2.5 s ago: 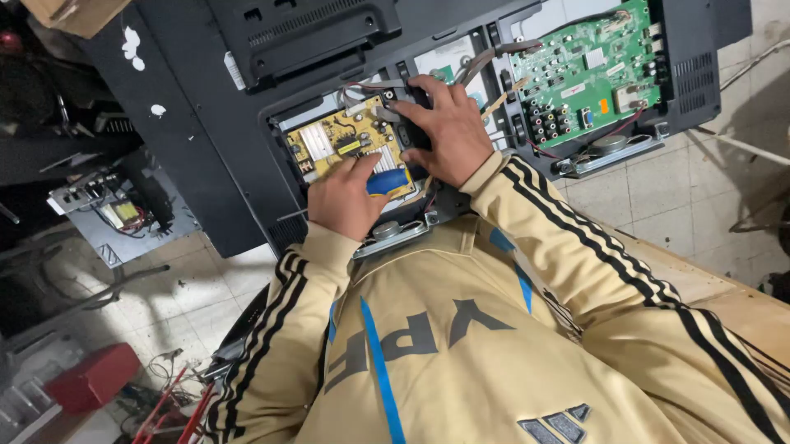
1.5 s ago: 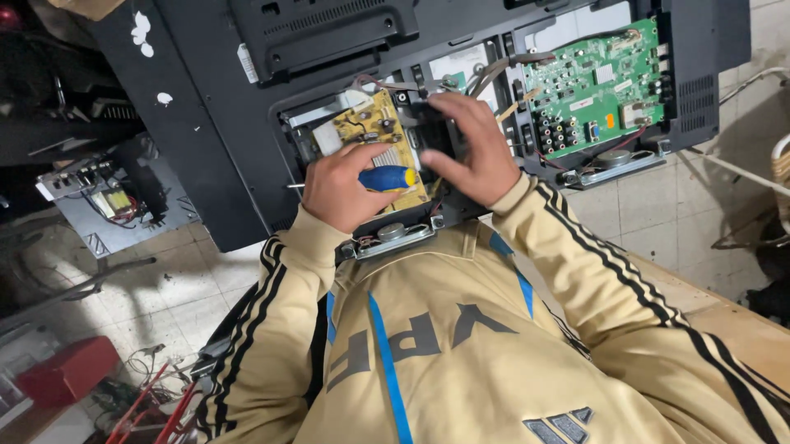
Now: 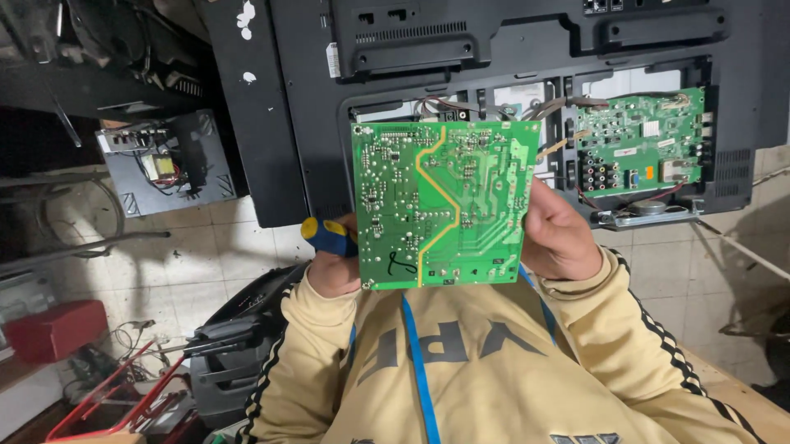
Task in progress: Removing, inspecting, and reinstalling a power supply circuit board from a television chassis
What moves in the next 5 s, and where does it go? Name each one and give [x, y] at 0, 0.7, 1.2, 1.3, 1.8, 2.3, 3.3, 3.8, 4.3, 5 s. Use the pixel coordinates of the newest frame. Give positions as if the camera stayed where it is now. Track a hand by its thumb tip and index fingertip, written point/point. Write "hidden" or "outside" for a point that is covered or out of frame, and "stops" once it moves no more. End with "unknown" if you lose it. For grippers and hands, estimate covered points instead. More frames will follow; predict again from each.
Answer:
yellow and green power supply circuit board: [441, 205] [439, 205] [440, 208] [440, 208] [446, 214] [446, 218] [448, 218] [439, 219] [435, 218] [429, 218]
blue and yellow screwdriver: [339, 242] [338, 246] [338, 247] [338, 248] [337, 253] [336, 256] [337, 257] [329, 259] [326, 259] [320, 260]
left hand: [385, 268]/[371, 242] [385, 269]/[389, 240] [384, 267]/[399, 241] [382, 268]/[395, 244] [395, 273]/[388, 253] [385, 272]/[389, 254] [381, 275]/[396, 255] [376, 273]/[377, 254] [379, 277]/[369, 248] [380, 302]/[372, 275]
right hand: [528, 218]/[501, 161] [527, 216]/[494, 164] [526, 219]/[496, 167] [525, 219]/[494, 167] [530, 226]/[500, 171] [532, 228]/[504, 174] [536, 227]/[505, 171] [534, 236]/[507, 178] [534, 233]/[505, 175] [535, 237]/[502, 174]

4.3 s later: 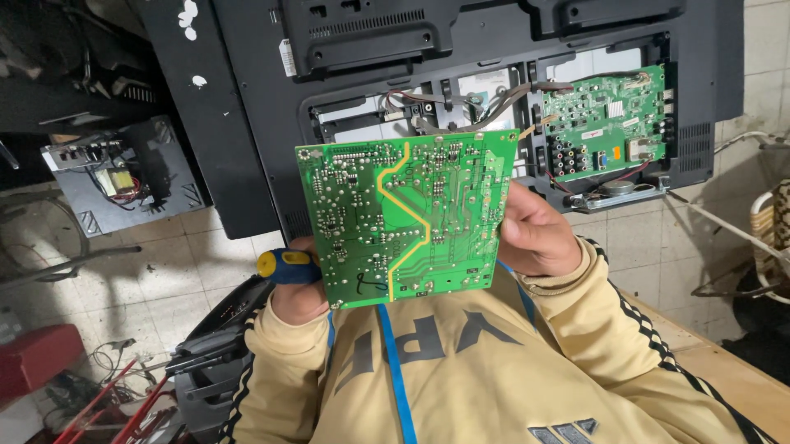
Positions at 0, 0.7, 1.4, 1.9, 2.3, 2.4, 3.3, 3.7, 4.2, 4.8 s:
yellow and green power supply circuit board: [407, 218] [401, 218] [393, 223] [397, 228] [403, 229] [403, 230] [410, 219] [417, 231] [420, 238] [426, 227]
blue and yellow screwdriver: [300, 268] [293, 269] [290, 272] [293, 274] [298, 274] [300, 277] [308, 277] [306, 290] [306, 295] [312, 292]
left hand: [357, 281]/[344, 252] [359, 307]/[350, 280] [333, 333]/[324, 310] [335, 329]/[322, 299] [337, 287]/[323, 251] [341, 289]/[334, 258] [355, 295]/[346, 262] [369, 301]/[359, 273] [362, 304]/[353, 284] [364, 300]/[372, 279]
right hand: [506, 229]/[473, 171] [506, 233]/[469, 170] [501, 252]/[458, 186] [498, 254]/[454, 188] [504, 250]/[457, 189] [503, 248]/[457, 187] [505, 244]/[468, 175] [515, 253]/[480, 190] [516, 258]/[484, 192] [515, 243]/[478, 172]

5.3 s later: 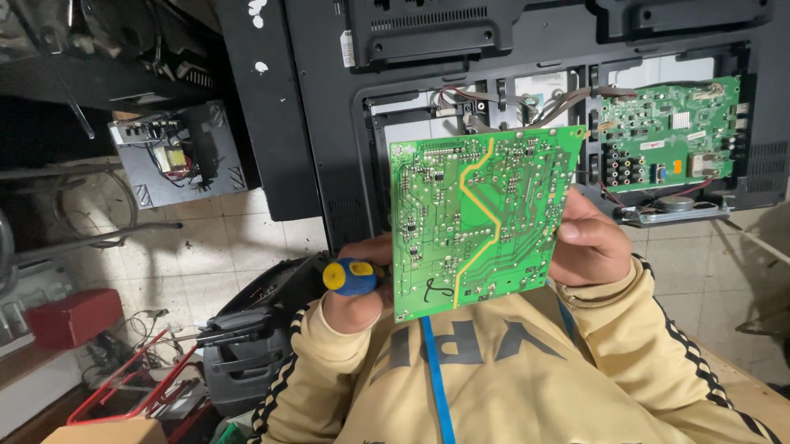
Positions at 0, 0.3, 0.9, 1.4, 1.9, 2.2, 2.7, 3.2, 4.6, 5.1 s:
yellow and green power supply circuit board: [479, 220] [480, 221] [482, 220] [481, 221] [479, 222] [476, 222] [466, 224] [461, 222] [446, 229] [440, 227]
blue and yellow screwdriver: [359, 276] [360, 277] [362, 279] [361, 278] [359, 275] [358, 273] [352, 274] [344, 264] [333, 271] [329, 277]
left hand: [394, 312]/[431, 250] [405, 301]/[431, 263] [414, 292]/[431, 262] [412, 290]/[431, 262] [412, 290]/[434, 259] [409, 292]/[426, 268] [409, 285]/[418, 267] [393, 269]/[396, 255] [399, 286]/[386, 266] [390, 290]/[385, 260]
right hand: [565, 238]/[529, 162] [564, 238]/[528, 164] [562, 234]/[529, 162] [561, 236]/[526, 163] [562, 236]/[529, 162] [562, 238]/[528, 164] [560, 245]/[531, 175] [560, 262]/[534, 187] [552, 273]/[527, 195] [540, 251]/[506, 187]

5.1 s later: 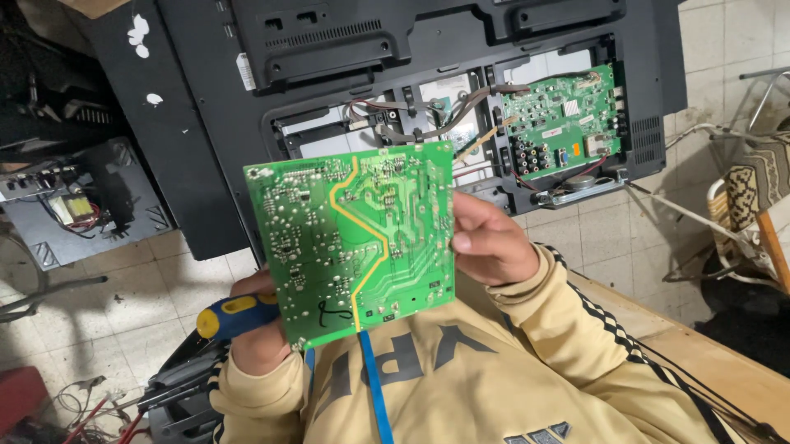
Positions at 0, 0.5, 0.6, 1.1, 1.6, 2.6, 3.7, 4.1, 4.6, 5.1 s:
yellow and green power supply circuit board: [360, 239] [370, 239] [375, 238] [355, 225] [351, 219] [367, 227] [394, 223] [409, 197] [401, 198] [397, 200]
blue and yellow screwdriver: [251, 312] [268, 298] [284, 302] [351, 306] [381, 301] [292, 300] [213, 296] [108, 337] [213, 289] [219, 286]
left hand: [320, 313]/[311, 283] [351, 326]/[321, 242] [369, 324]/[335, 240] [393, 266]/[368, 235] [398, 259]/[390, 230] [317, 248]/[288, 239] [261, 264]/[270, 262] [48, 327]/outside [189, 289]/[130, 300] [199, 280]/[140, 294]
right hand: [458, 247]/[417, 190] [430, 237]/[384, 208] [424, 242]/[377, 218] [452, 216]/[412, 157] [423, 242]/[447, 256] [450, 215]/[447, 235] [475, 213]/[463, 222] [485, 189]/[475, 212] [476, 189]/[464, 208] [473, 191]/[465, 214]

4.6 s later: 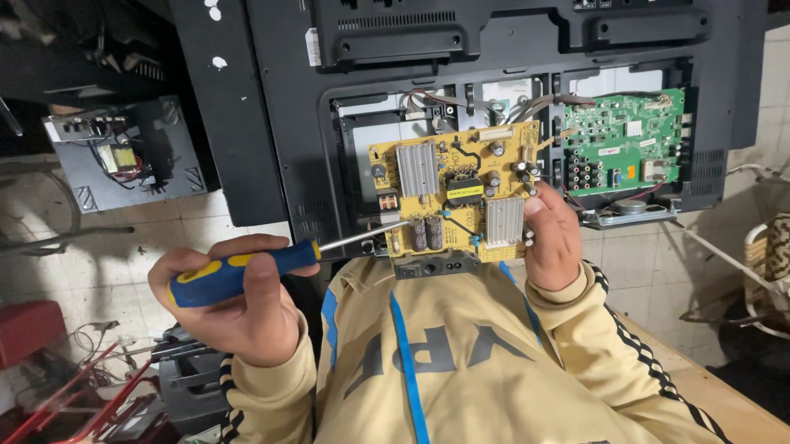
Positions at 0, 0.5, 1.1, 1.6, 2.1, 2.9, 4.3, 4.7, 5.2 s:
yellow and green power supply circuit board: [454, 197] [451, 199] [447, 203] [453, 204] [452, 216] [486, 218] [564, 219] [551, 211] [538, 212]
blue and yellow screwdriver: [278, 261] [284, 259] [295, 259] [218, 283] [227, 200] [252, 208] [239, 215] stops
left hand: [259, 258]/[202, 260] [268, 251]/[211, 256] [281, 254]/[227, 250] [170, 240]/[162, 212] [242, 177]/[232, 176] [252, 158]/[265, 186] [232, 153]/[248, 183] [232, 154]/[249, 185] [238, 153]/[253, 185]
right hand: [534, 200]/[517, 217] [531, 202]/[517, 223] [531, 204]/[513, 220] [537, 204]/[515, 221] [532, 222]/[522, 218] [579, 218]/[561, 220] [653, 232]/[626, 251] [638, 223]/[624, 248] [636, 223]/[608, 240]

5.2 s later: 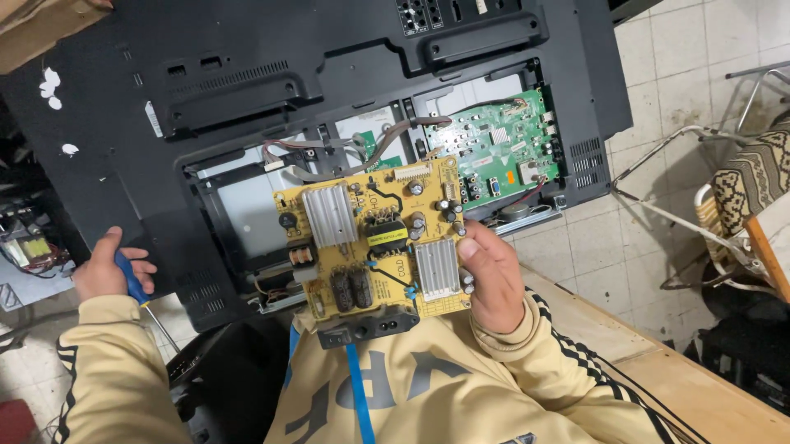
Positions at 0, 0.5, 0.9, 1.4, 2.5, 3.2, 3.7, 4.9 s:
yellow and green power supply circuit board: [374, 248] [375, 246] [372, 241] [391, 216] [425, 156] [425, 160] stops
right hand: [467, 242]/[454, 262] [463, 234]/[457, 259] [459, 229]/[451, 252] [439, 246]/[437, 257] [438, 241]/[454, 272] [439, 246]/[453, 270] [443, 251]/[471, 288] [445, 248]/[465, 276]

